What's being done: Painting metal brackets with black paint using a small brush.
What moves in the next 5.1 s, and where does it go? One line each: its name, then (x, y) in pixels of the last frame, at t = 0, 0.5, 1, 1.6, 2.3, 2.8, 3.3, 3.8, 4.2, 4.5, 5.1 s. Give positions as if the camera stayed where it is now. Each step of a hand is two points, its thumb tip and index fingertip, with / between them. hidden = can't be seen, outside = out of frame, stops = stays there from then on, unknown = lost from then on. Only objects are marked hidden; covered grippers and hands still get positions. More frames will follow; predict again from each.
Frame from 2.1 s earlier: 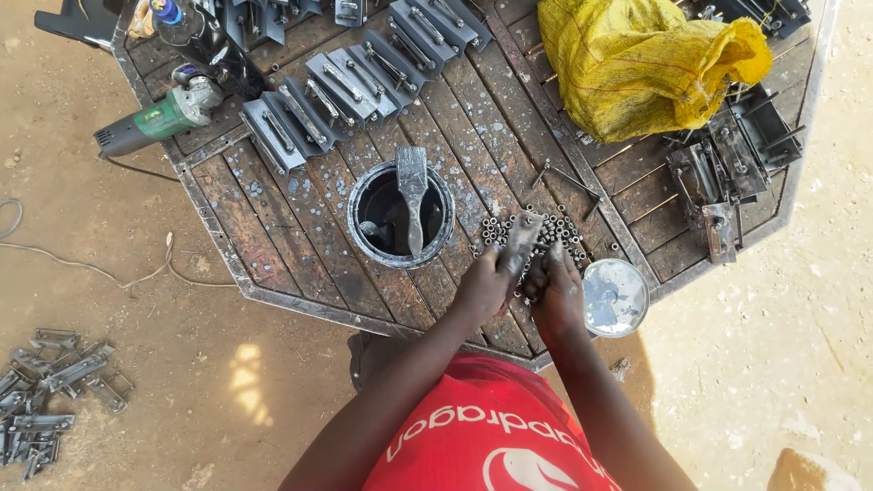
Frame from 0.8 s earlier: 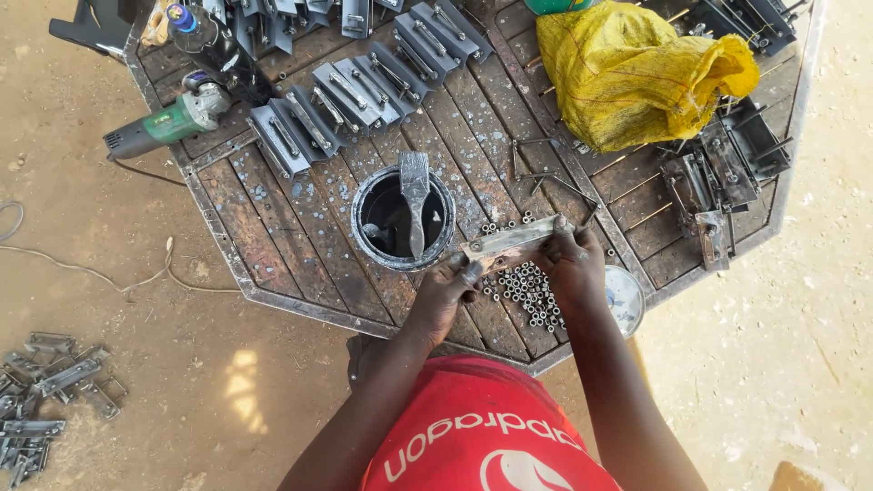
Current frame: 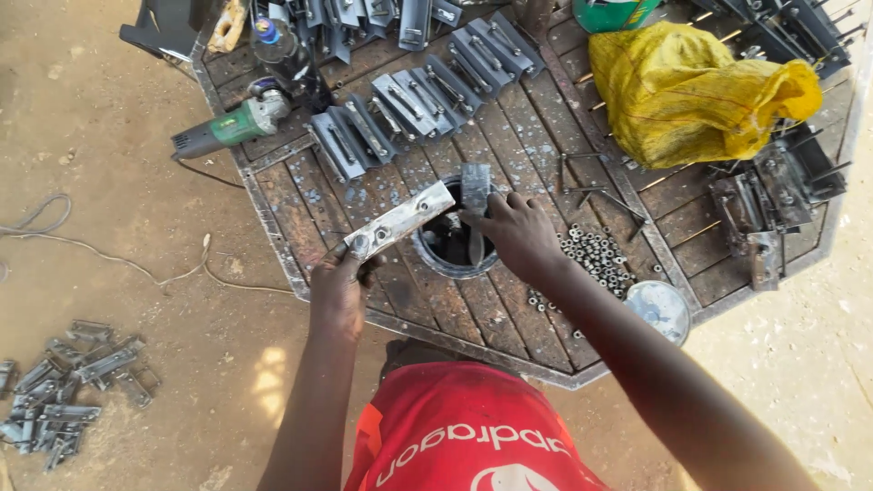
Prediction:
metal angle bracket with holes: (400, 222) (351, 197) (354, 161) (394, 193) (394, 210) (425, 220) (436, 216) (430, 218) (432, 214) (437, 215) (445, 208)
small paintbrush: (475, 210) (485, 209) (492, 222) (500, 236) (475, 259) (495, 228) (491, 228) (535, 231) (530, 243) (537, 238) (425, 228)
left hand: (363, 243)/(369, 246) (319, 213)/(323, 214) (325, 172)/(336, 177) (360, 191)/(365, 196) (354, 211)/(359, 208) (394, 218)/(402, 217) (390, 216)/(396, 216) (386, 219)/(392, 218) (386, 217)/(393, 218) (389, 215)/(395, 217) (395, 224)/(401, 224)
right hand: (489, 230)/(471, 224) (476, 217)/(479, 206) (441, 216)/(451, 215) (522, 235)/(512, 240) (487, 283)/(479, 264) (530, 232)/(515, 232) (490, 238)/(490, 226) (558, 233)/(549, 233) (556, 244)/(546, 241) (545, 243)/(545, 238) (415, 247)/(414, 238)

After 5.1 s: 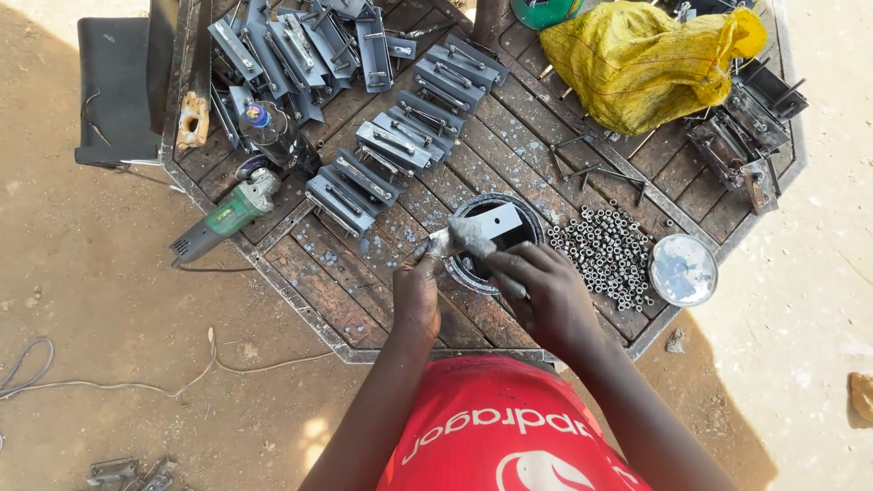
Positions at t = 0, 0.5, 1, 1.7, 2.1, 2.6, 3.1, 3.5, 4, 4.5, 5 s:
metal angle bracket with holes: (477, 229) (464, 224) (477, 232) (494, 254) (486, 248) (498, 255) (499, 246) (480, 245) stops
small paintbrush: (488, 255) (500, 274) (605, 216) (503, 203) (576, 224) (529, 213) (548, 195) (575, 217) (594, 218) (584, 224) (576, 232)
left hand: (436, 259)/(438, 257) (424, 249)/(427, 243) (434, 251)/(435, 244) (461, 262)/(467, 256) (450, 256)/(455, 248) (460, 263)/(464, 253) (454, 261)/(461, 252) (445, 257)/(453, 251) (437, 253)/(446, 247) (436, 252)/(445, 245) (444, 252)/(450, 245)
right hand: (492, 277)/(487, 268) (510, 288)/(501, 285) (634, 205)/(622, 214) (525, 172)/(513, 198) (594, 207)/(593, 223) (563, 187)/(545, 205) (586, 175)/(567, 189) (604, 201)/(591, 216) (632, 201)/(617, 214) (617, 207)/(606, 224) (587, 217)/(583, 227)

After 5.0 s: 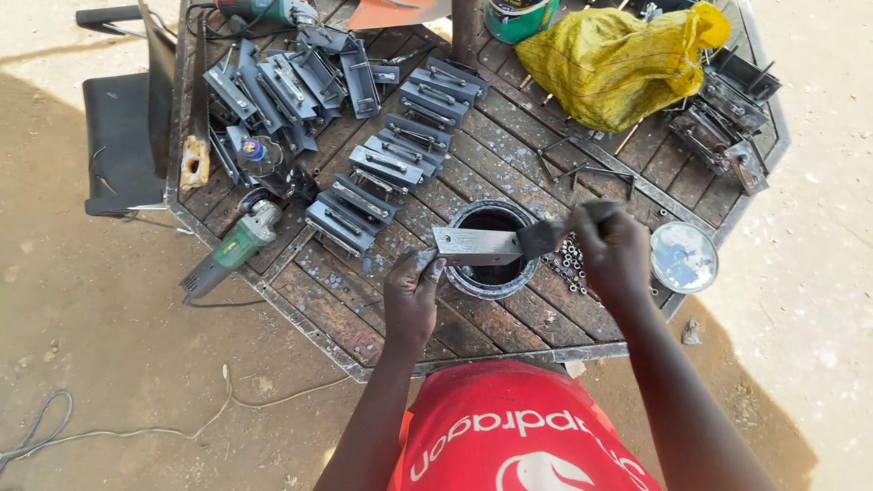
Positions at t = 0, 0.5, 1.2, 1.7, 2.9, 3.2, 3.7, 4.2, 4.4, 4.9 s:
metal angle bracket with holes: (476, 245) (473, 248) (489, 256) (498, 257) (464, 243) (468, 243) (470, 237) (481, 268) (476, 279) (464, 263)
small paintbrush: (563, 228) (581, 231) (507, 211) (529, 229) (568, 227) (597, 238) (533, 241) (541, 240) (540, 244) (535, 245)
left hand: (439, 261)/(443, 253) (430, 262)/(438, 256) (451, 258)/(455, 247) (459, 261)/(467, 254) (425, 265)/(427, 259) (429, 255)/(428, 250) (451, 249)/(451, 244) (464, 261)/(465, 246) (465, 257)/(468, 259) (425, 274)/(432, 272)
right hand: (572, 212)/(569, 223) (598, 213)/(594, 227) (531, 188)/(516, 201) (545, 210)/(535, 222) (589, 218)/(581, 223) (596, 226)/(596, 229) (461, 262)/(469, 252) (483, 256)/(495, 253) (479, 264)/(490, 263) (549, 209)/(543, 243)

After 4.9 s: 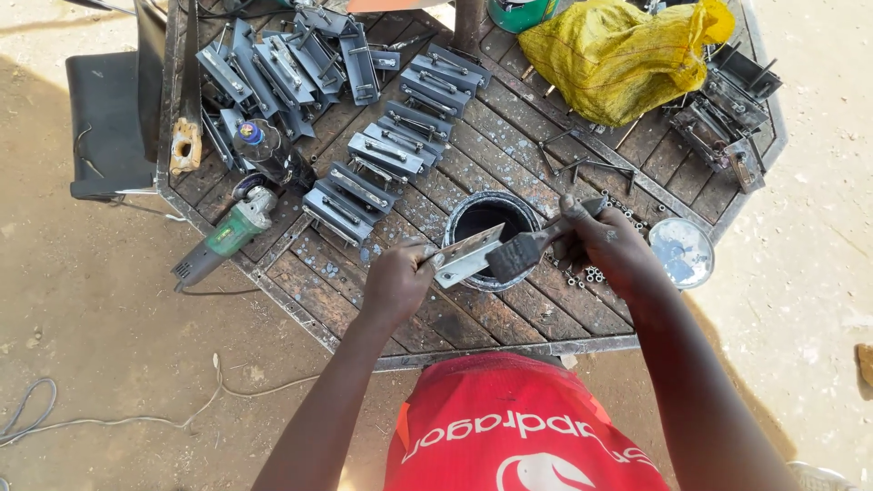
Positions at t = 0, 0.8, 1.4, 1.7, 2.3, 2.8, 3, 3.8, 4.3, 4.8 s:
metal angle bracket with holes: (469, 255) (479, 262) (441, 259) (406, 278) (444, 247) (475, 232) (471, 230) (479, 241) (482, 243) (474, 237)
small paintbrush: (543, 239) (545, 220) (542, 220) (479, 231) (551, 218) (512, 229) (494, 229) (546, 196) (560, 194) (521, 219)
left hand: (430, 265)/(437, 264) (440, 270)/(441, 262) (400, 272)/(400, 272) (374, 295)/(377, 299) (411, 287)/(413, 284) (439, 261)/(439, 255) (438, 259)/(439, 253) (442, 262)/(440, 259) (445, 263)/(442, 260) (445, 244)/(448, 248)
right hand: (559, 202)/(551, 236) (541, 203)/(555, 216) (541, 215)/(544, 222) (477, 238)/(475, 230) (570, 199)/(568, 214) (527, 201)/(525, 219) (505, 199)/(503, 219) (551, 181)/(563, 196) (580, 172)/(579, 189) (519, 228)/(523, 216)

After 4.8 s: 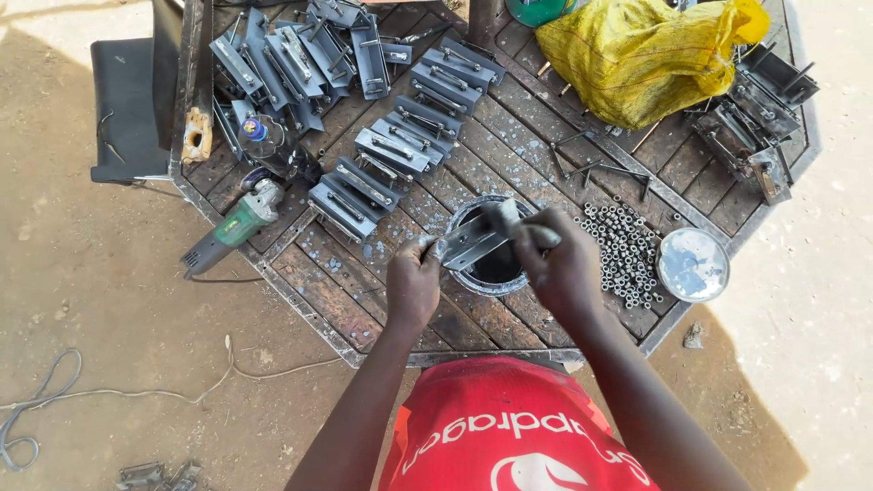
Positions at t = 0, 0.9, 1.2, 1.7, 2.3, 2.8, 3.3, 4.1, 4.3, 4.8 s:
metal angle bracket with holes: (472, 241) (475, 242) (470, 243) (473, 245) (474, 244) (465, 243) (469, 237) (473, 257) (471, 256) (478, 258)
small paintbrush: (518, 228) (529, 217) (573, 205) (581, 210) (506, 235) (494, 214) (530, 206) (492, 238) (550, 215) (512, 228)
left hand: (442, 248)/(445, 251) (421, 250)/(427, 246) (415, 249)/(421, 245) (417, 252)/(424, 248) (436, 241)/(445, 244) (431, 237)/(439, 244) (422, 231)/(432, 235) (433, 256)/(443, 261) (422, 257)/(431, 259) (432, 255)/(442, 256)
right hand: (515, 237)/(521, 225) (544, 212)/(541, 212) (589, 203)/(584, 200) (591, 207)/(588, 203) (506, 236)/(504, 232) (509, 212)/(505, 208) (547, 200)/(543, 200) (507, 205)/(509, 225) (558, 185)/(565, 201) (528, 225)/(524, 217)

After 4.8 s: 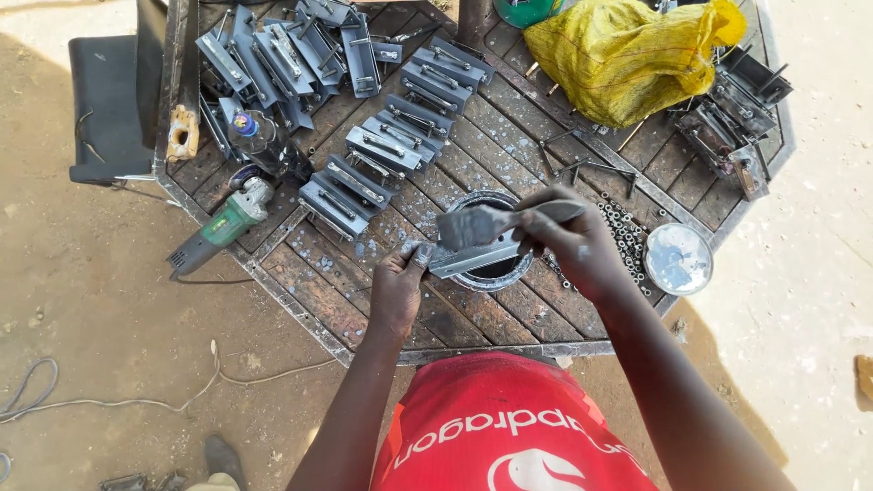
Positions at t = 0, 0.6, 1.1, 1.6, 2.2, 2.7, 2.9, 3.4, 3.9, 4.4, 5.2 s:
metal angle bracket with holes: (472, 252) (466, 249) (452, 244) (437, 228) (460, 247) (452, 247) (439, 240) (458, 218) (445, 219) (467, 226) (480, 238)
small paintbrush: (506, 220) (518, 240) (586, 197) (582, 223) (549, 212) (558, 212) (587, 202) (511, 241) (517, 248) (510, 244) (621, 182)
left hand: (426, 249)/(435, 251) (426, 242)/(434, 241) (393, 250)/(399, 246) (380, 240)/(384, 240) (409, 245)/(418, 253) (398, 256)/(404, 248) (395, 248)/(402, 254) (409, 251)/(412, 259) (413, 245)/(410, 261) (426, 254)/(417, 267) (402, 252)/(437, 268)
right hand: (522, 216)/(517, 209) (514, 244)/(516, 232) (604, 201)/(602, 190) (614, 230)/(599, 215) (587, 210)/(567, 201) (578, 206)/(567, 205) (613, 192)/(600, 199) (543, 245)/(530, 230) (543, 248)/(533, 235) (532, 245)/(516, 234) (645, 178)/(636, 174)

